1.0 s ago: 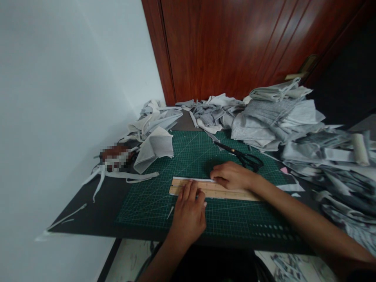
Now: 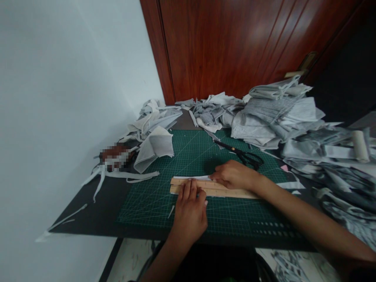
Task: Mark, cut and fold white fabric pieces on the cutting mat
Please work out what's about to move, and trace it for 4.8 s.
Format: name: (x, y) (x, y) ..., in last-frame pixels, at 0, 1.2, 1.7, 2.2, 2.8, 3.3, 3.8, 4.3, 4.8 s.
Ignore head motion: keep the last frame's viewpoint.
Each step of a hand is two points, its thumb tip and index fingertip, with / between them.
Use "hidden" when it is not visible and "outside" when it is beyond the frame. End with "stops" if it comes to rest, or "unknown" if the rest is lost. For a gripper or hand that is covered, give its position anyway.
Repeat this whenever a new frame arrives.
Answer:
wooden ruler: (217, 186) (217, 185) (217, 185) (217, 184) (220, 185) (219, 186) (214, 188) (215, 189) (206, 191)
wooden ruler: (216, 193) (216, 192) (216, 192) (216, 191) (218, 192) (218, 194) (211, 195) (208, 197) (207, 196)
left hand: (203, 202)/(204, 192) (203, 202)/(203, 193) (202, 201)/(203, 193) (202, 201)/(204, 192) (203, 202)/(204, 192) (205, 205)/(206, 194) (205, 205)/(205, 190) (208, 204)/(202, 185) (209, 203)/(201, 185)
right hand: (216, 181)/(214, 182) (220, 178)/(220, 181) (220, 177)/(219, 181) (221, 184)/(219, 184) (226, 189)/(224, 184) (228, 190)/(226, 186) (208, 183)/(201, 184) (197, 180)/(192, 185) (192, 177)/(187, 180)

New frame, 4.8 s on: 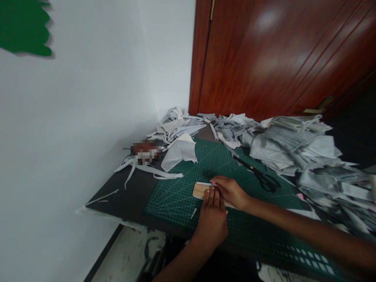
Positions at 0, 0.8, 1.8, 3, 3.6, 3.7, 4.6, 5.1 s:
wooden ruler: (226, 200) (200, 190) (200, 188) (232, 197) (238, 197) (240, 197) (236, 200) (233, 203)
wooden ruler: (227, 204) (198, 195) (198, 194) (231, 203) (235, 203) (237, 203) (235, 204) (231, 205)
pink tailor's chalk: (213, 184) (202, 185) (197, 181) (214, 185) (236, 190) (241, 191) (220, 186) (201, 181)
right hand: (215, 183)/(210, 185) (202, 185)/(197, 187) (197, 181)/(196, 185) (216, 188)/(217, 192) (240, 192)/(238, 197) (244, 192)/(241, 197) (220, 189)/(218, 189) (202, 182)/(200, 185)

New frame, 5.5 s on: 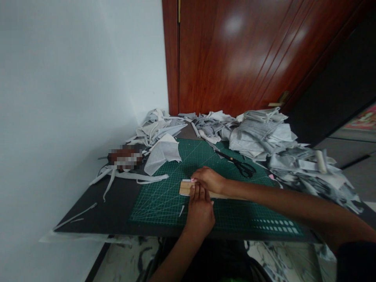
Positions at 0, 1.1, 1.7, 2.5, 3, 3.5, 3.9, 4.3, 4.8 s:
wooden ruler: (219, 193) (234, 182) (236, 184) (262, 163) (264, 155) (251, 165) stops
wooden ruler: (218, 196) (233, 187) (235, 189) (262, 165) (264, 158) (255, 159) (255, 159) (255, 159) hidden
white fabric piece: (187, 180) (187, 180) (200, 183) (199, 172) (206, 178) (202, 184) (204, 182) (207, 183) (209, 185)
pink tailor's chalk: (193, 180) (222, 164) stops
left hand: (210, 202)/(207, 187) (220, 202)/(210, 188) (209, 193)/(206, 179) (210, 185)/(202, 169) (210, 175)/(210, 172) (207, 185)/(209, 177) (211, 186)/(212, 177) (212, 187)/(216, 185) (215, 190)/(219, 189)
right hand: (195, 181)/(194, 185) (232, 201)/(228, 187) (234, 199)/(232, 195) (255, 177)/(256, 180) (258, 164)/(258, 167) (247, 171)/(240, 166) (245, 171)/(243, 166) (243, 171)/(241, 167) (240, 163)/(242, 162)

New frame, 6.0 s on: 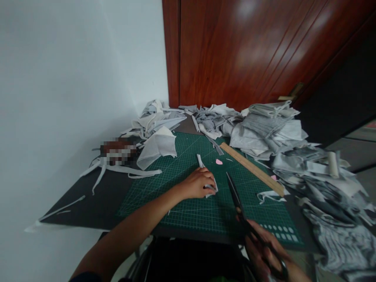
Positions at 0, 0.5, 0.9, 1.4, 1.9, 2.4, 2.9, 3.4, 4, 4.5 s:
white fabric piece: (209, 179) (207, 190) (206, 190) (206, 190) (206, 190) (206, 190) (205, 190) (205, 190) (205, 187) (204, 185)
black scissors: (241, 217) (237, 223) (233, 228) (228, 234) (229, 235) (229, 236) (229, 232) (225, 224) stops
left hand: (216, 195)/(215, 191) (206, 207)/(216, 198) (206, 207)/(214, 193) (206, 207)/(215, 193) (205, 208)/(215, 193) (205, 208)/(215, 193) (206, 208)/(215, 194) (206, 207)/(214, 194) (206, 207)/(212, 178) (205, 208)/(207, 178)

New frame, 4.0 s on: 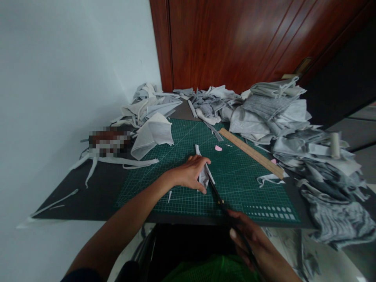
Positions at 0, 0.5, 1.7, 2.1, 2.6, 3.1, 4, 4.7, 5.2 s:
white fabric piece: (204, 174) (203, 173) (202, 173) (201, 174) (201, 174) (201, 174) (201, 169) (201, 176) (209, 187)
black scissors: (225, 208) (225, 209) (219, 199) (218, 199) (218, 199) (218, 199) (215, 194) (220, 199) (224, 207)
left hand: (205, 193)/(211, 165) (205, 194)/(206, 166) (204, 195)/(209, 165) (204, 195)/(209, 165) (204, 196)/(209, 165) (204, 194)/(209, 165) (208, 178)/(206, 156) (200, 172)/(202, 177) (211, 179)/(212, 184)
right hand: (232, 227)/(227, 215) (234, 225)/(227, 215) (225, 212)/(221, 203) (224, 212)/(220, 204) (225, 213)/(219, 206) (222, 214)/(219, 205) (219, 204)/(216, 199) (230, 216)/(223, 207) unknown

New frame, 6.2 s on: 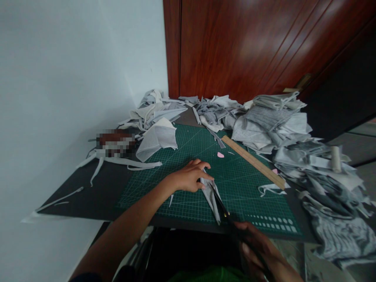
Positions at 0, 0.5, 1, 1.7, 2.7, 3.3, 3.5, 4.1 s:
black scissors: (229, 219) (229, 219) (229, 219) (229, 216) (226, 212) (227, 214) (230, 221) (231, 227)
left hand: (203, 188)/(214, 183) (203, 188)/(213, 182) (203, 188)/(213, 182) (203, 188)/(214, 182) (202, 188)/(208, 170) (206, 190)/(210, 182) (212, 188)/(212, 188) (208, 183)/(210, 185)
right hand: (242, 242)/(232, 228) (244, 240)/(234, 226) (246, 244)/(233, 229) (241, 238)/(232, 224) (235, 230)/(229, 218) (237, 232)/(230, 221) (242, 242)/(232, 230) (244, 252)/(234, 238)

